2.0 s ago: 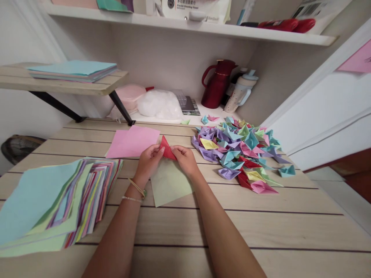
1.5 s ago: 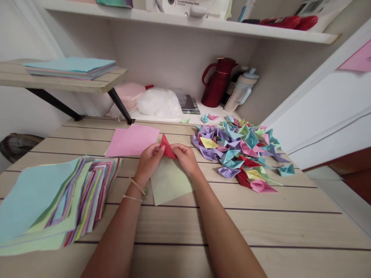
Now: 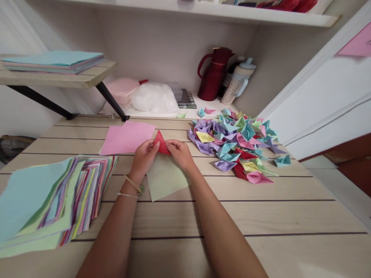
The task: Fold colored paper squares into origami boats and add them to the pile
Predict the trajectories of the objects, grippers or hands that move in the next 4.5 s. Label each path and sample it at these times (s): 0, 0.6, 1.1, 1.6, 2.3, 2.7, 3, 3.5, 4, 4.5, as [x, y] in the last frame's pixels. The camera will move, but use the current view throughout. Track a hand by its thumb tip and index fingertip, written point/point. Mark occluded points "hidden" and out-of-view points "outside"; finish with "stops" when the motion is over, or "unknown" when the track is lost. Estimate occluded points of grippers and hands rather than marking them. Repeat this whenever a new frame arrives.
left hand: [162, 144]/[161, 143] [161, 144]/[161, 143] [162, 144]/[161, 143] [160, 143]/[161, 141] [159, 142]/[160, 140] [158, 145]/[156, 143] [161, 144]/[162, 145] [159, 143]/[160, 142] [154, 147]/[158, 147] [156, 145]/[159, 143]
right hand: [167, 146]/[162, 147] [167, 146]/[162, 147] [167, 145]/[162, 146] [167, 146]/[162, 146] [171, 147]/[160, 143] [165, 151]/[162, 145] [164, 144]/[164, 147] [169, 142]/[172, 140] [160, 152]/[161, 146] [161, 148]/[162, 143]

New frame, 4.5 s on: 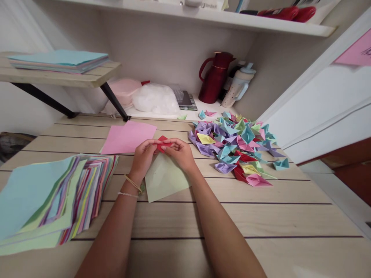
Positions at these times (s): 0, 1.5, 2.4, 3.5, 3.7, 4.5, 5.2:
left hand: [158, 146]/[161, 144] [163, 147]/[161, 145] [162, 144]/[162, 146] [161, 150]/[165, 147] [161, 151]/[165, 146] [167, 150]/[164, 147] [166, 149]/[163, 146]
right hand: [163, 149]/[163, 144] [165, 147]/[166, 139] [164, 148]/[162, 146] [168, 151]/[162, 144] [171, 149]/[164, 143] [173, 147]/[168, 142] [170, 146]/[166, 143]

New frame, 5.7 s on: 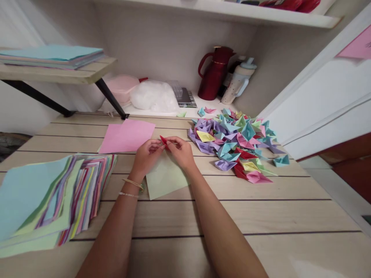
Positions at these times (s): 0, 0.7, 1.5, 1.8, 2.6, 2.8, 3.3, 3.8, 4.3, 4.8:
left hand: [165, 148]/[162, 144] [165, 147]/[165, 144] [164, 146]/[156, 136] [164, 146]/[153, 132] [161, 144]/[162, 142] [158, 141]/[161, 143] [156, 143]/[158, 141] [157, 143]/[157, 142] [161, 144]/[162, 146] [162, 145]/[160, 146]

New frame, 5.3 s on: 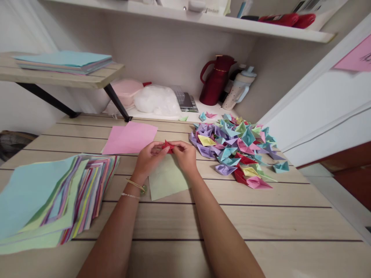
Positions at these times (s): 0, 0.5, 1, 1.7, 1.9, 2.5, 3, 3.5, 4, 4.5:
left hand: [168, 149]/[165, 145] [169, 150]/[167, 146] [168, 151]/[165, 145] [166, 148]/[163, 144] [166, 148]/[162, 145] [166, 147]/[162, 143] [164, 146]/[158, 139] [166, 150]/[161, 144] stops
right hand: [174, 149]/[168, 145] [174, 146]/[168, 144] [170, 146]/[173, 135] [170, 143]/[173, 137] [170, 144]/[170, 138] [172, 143]/[171, 140] [171, 144]/[171, 142] [169, 146]/[170, 145] [167, 147]/[165, 145] [172, 144]/[172, 143]

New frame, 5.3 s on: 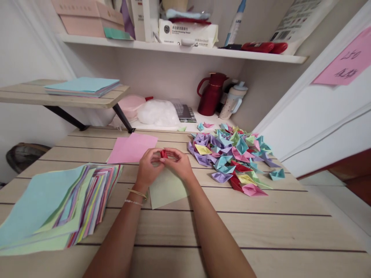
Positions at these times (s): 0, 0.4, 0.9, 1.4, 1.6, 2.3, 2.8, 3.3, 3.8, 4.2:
red origami paper: [163, 154] [164, 152] [163, 155] [166, 152] [169, 150] [169, 158] [166, 159] [165, 153] [161, 159] [164, 159]
left hand: [164, 161]/[163, 151] [160, 160]/[158, 148] [165, 160]/[161, 150] [159, 153]/[157, 154] [158, 152]/[156, 158] [166, 159]/[162, 164] [162, 158]/[162, 157] [151, 155]/[152, 151] [149, 152]/[152, 150] [158, 155]/[155, 148]
right hand: [162, 161]/[164, 150] [174, 149]/[172, 148] [167, 156]/[169, 146] [174, 150]/[178, 152] [179, 147]/[183, 152] [175, 149]/[179, 152] [170, 153]/[177, 145] [177, 151]/[178, 151] [176, 155]/[172, 156] [169, 158]/[170, 153]

